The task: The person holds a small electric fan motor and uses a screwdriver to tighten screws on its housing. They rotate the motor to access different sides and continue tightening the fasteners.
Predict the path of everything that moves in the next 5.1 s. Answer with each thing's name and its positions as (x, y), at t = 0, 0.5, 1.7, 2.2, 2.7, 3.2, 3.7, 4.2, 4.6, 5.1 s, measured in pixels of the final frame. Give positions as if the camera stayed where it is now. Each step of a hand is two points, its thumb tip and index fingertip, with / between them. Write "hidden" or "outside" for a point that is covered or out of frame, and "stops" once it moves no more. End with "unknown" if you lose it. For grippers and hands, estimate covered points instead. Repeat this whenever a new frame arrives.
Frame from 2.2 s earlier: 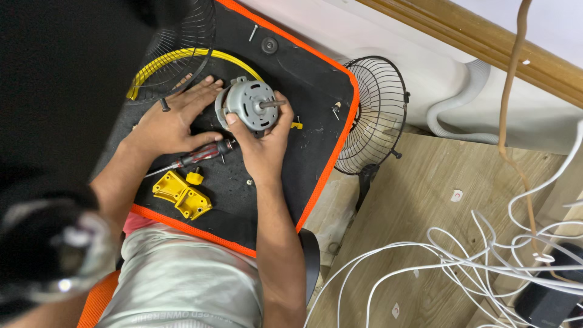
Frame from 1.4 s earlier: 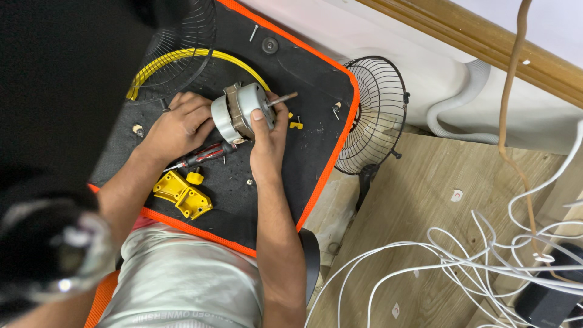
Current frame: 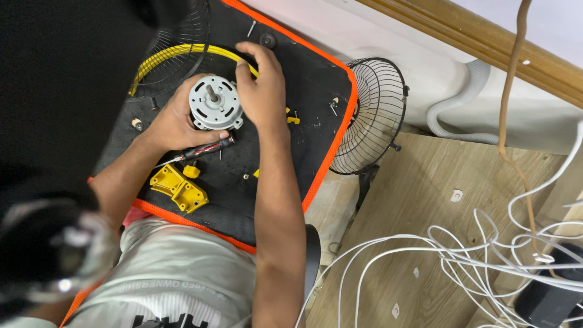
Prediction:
grey electric fan motor: (215, 103) (210, 102) (211, 100) (218, 105) (220, 96) (219, 99) (219, 94) (212, 95) (210, 95) (203, 99)
long silver bolt: (251, 28) (248, 23) (239, 34) (249, 105) (260, 100) (256, 99) (249, 98) (256, 101) (249, 109) hidden
left hand: (225, 138)/(212, 78) (219, 135)/(206, 75) (220, 135)/(207, 75) (222, 144)/(207, 78) (220, 134)/(199, 76) (217, 133)/(196, 80) (219, 134)/(196, 74) (210, 126)/(190, 67) (203, 124)/(187, 71) (181, 110)/(191, 68)
right hand: (242, 60)/(241, 41) (243, 38)/(241, 22) (238, 36)/(246, 35) (249, 108)/(248, 92) (254, 103)/(258, 93) (250, 102)/(253, 90) (250, 104)/(252, 93) (250, 106)/(254, 95) (241, 108)/(239, 96) (201, 137)/(234, 88)

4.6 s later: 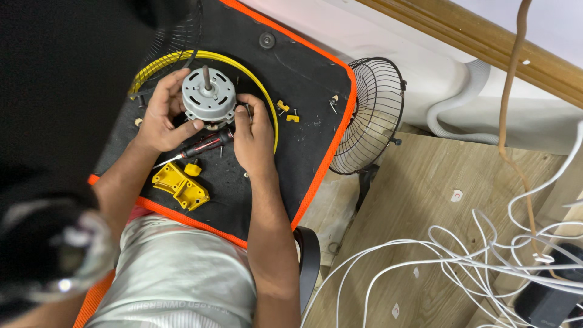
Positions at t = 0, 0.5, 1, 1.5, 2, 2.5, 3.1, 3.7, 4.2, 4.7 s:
grey electric fan motor: (209, 95) (202, 99) (200, 98) (202, 98) (205, 100) (208, 106) stops
long silver bolt: (248, 109) hidden hidden hidden (235, 112) hidden hidden hidden hidden hidden
left hand: (202, 124)/(186, 71) (179, 110)/(189, 68) (185, 127)/(187, 63) (191, 130)/(186, 67) (195, 125)/(186, 73) (202, 137)/(186, 87) (204, 132)/(186, 81) (212, 139)/(196, 77) stops
right hand: (240, 107)/(237, 96) (199, 137)/(232, 87) (195, 134)/(234, 85) (198, 133)/(233, 86) (208, 113)/(232, 89) (215, 108)/(224, 88) (207, 112)/(226, 108) (201, 118)/(231, 111) stops

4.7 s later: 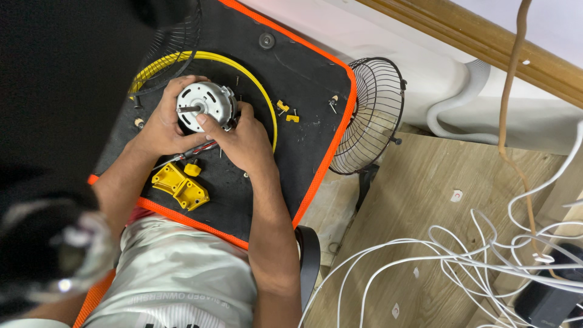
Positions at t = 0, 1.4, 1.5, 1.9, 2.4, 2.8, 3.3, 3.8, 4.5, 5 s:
grey electric fan motor: (206, 107) (205, 107) (206, 108) (209, 107) (211, 101) (209, 102) (214, 96) (220, 96) stops
long silver bolt: hidden hidden hidden hidden hidden hidden (247, 113) (272, 103) (258, 99) (224, 88)
left hand: (214, 139)/(196, 78) (213, 140)/(196, 78) (213, 140)/(195, 79) (200, 135)/(192, 74) (204, 129)/(195, 77) (204, 124)/(184, 85) (206, 121)/(192, 80) (212, 125)/(199, 80) (199, 115)/(203, 88) (203, 116)/(206, 96)
right hand: (200, 118)/(232, 110) (200, 117)/(231, 110) (200, 118)/(230, 109) (207, 120)/(227, 96) (200, 129)/(236, 80) (207, 128)/(229, 79) (229, 129)/(242, 88) (267, 102)/(265, 86) (252, 97)/(248, 91) (219, 95)/(226, 88)

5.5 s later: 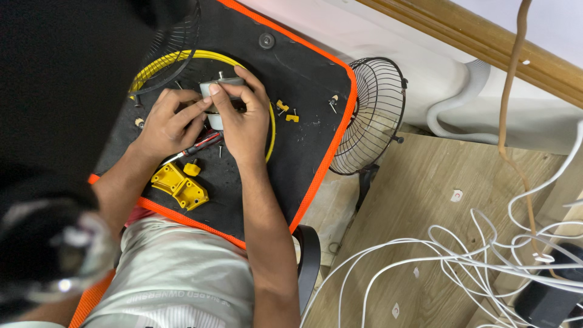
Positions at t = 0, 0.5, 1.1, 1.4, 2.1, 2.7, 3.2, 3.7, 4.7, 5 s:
grey electric fan motor: (220, 100) (217, 100) (217, 100) (220, 102) (222, 107) (223, 109) (225, 106) (229, 98) (234, 94) (234, 94)
left hand: (202, 115)/(210, 97) (202, 117)/(207, 100) (201, 119)/(206, 103) (204, 119)/(210, 100) (204, 119)/(207, 101) (202, 121)/(205, 104) (201, 122)/(201, 87) (196, 110)/(194, 86) (195, 135)/(192, 89) (203, 141)/(210, 119)
right hand: (213, 89)/(217, 90) (210, 90)/(222, 93) (212, 96)/(224, 95) (215, 94)/(224, 83) (218, 127)/(218, 98) (221, 132)/(224, 101) (219, 123)/(230, 86) (221, 114)/(233, 86) (229, 112)/(241, 83) (229, 111)/(241, 83)

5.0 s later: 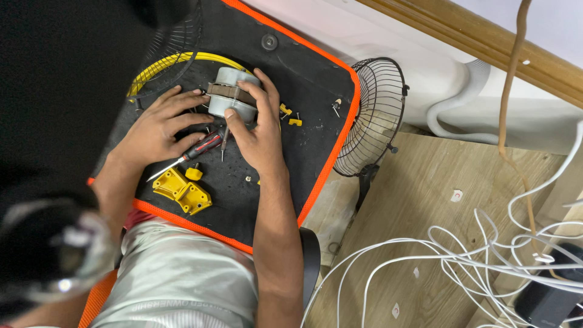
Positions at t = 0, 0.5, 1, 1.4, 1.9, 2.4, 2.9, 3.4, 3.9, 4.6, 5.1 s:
grey electric fan motor: (233, 95) (228, 95) (240, 93) (263, 94) (247, 92) (235, 96) (232, 97) (230, 93) (235, 99) (237, 104) (224, 103)
silver housing screw: (197, 106) (197, 106) (197, 106) (197, 106) (197, 106) (197, 106) (201, 104) (202, 105) (193, 104) (208, 123) (209, 117)
left hand: (202, 141)/(208, 119) (187, 133)/(173, 92) (206, 150)/(179, 88) (234, 147)/(216, 80) (207, 145)/(182, 79) (196, 125)/(193, 96) (196, 116)/(193, 108) (201, 103)/(198, 96) (191, 105)/(190, 99) (205, 120)/(200, 116) (197, 118)/(200, 113)
right hand: (228, 112)/(239, 83) (215, 121)/(230, 81) (235, 121)/(268, 81) (264, 107)/(293, 79) (237, 111)/(269, 77) (219, 115)/(242, 79) (220, 123)/(234, 84) (223, 123)/(234, 80) (243, 118)/(257, 72) (252, 118)/(257, 77) (232, 116)/(244, 78)

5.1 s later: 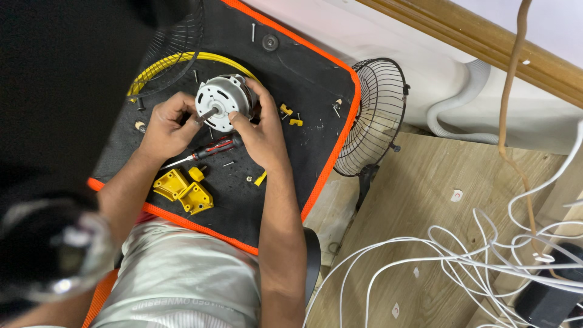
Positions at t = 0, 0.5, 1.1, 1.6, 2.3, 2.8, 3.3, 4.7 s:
grey electric fan motor: (224, 102) (244, 105) (240, 106) (233, 113) (230, 114) (229, 115) (226, 115) (228, 104)
silver housing screw: (209, 117) (210, 110) (210, 112) (201, 112) (199, 114) (198, 115) (197, 116) (203, 114)
left hand: (198, 117)/(200, 113) (200, 109)/(203, 100) (207, 115)/(204, 109) (199, 112)/(200, 110) (199, 115)/(197, 113) (198, 116)/(198, 113) (198, 119)/(195, 116) (195, 114)/(202, 106)
right hand: (233, 116)/(245, 77) (267, 109)/(262, 78) (264, 108)/(258, 79) (263, 102)/(241, 94) (257, 103)/(236, 93) (256, 105)/(234, 97) (254, 101)/(232, 100) (206, 125)/(216, 87)

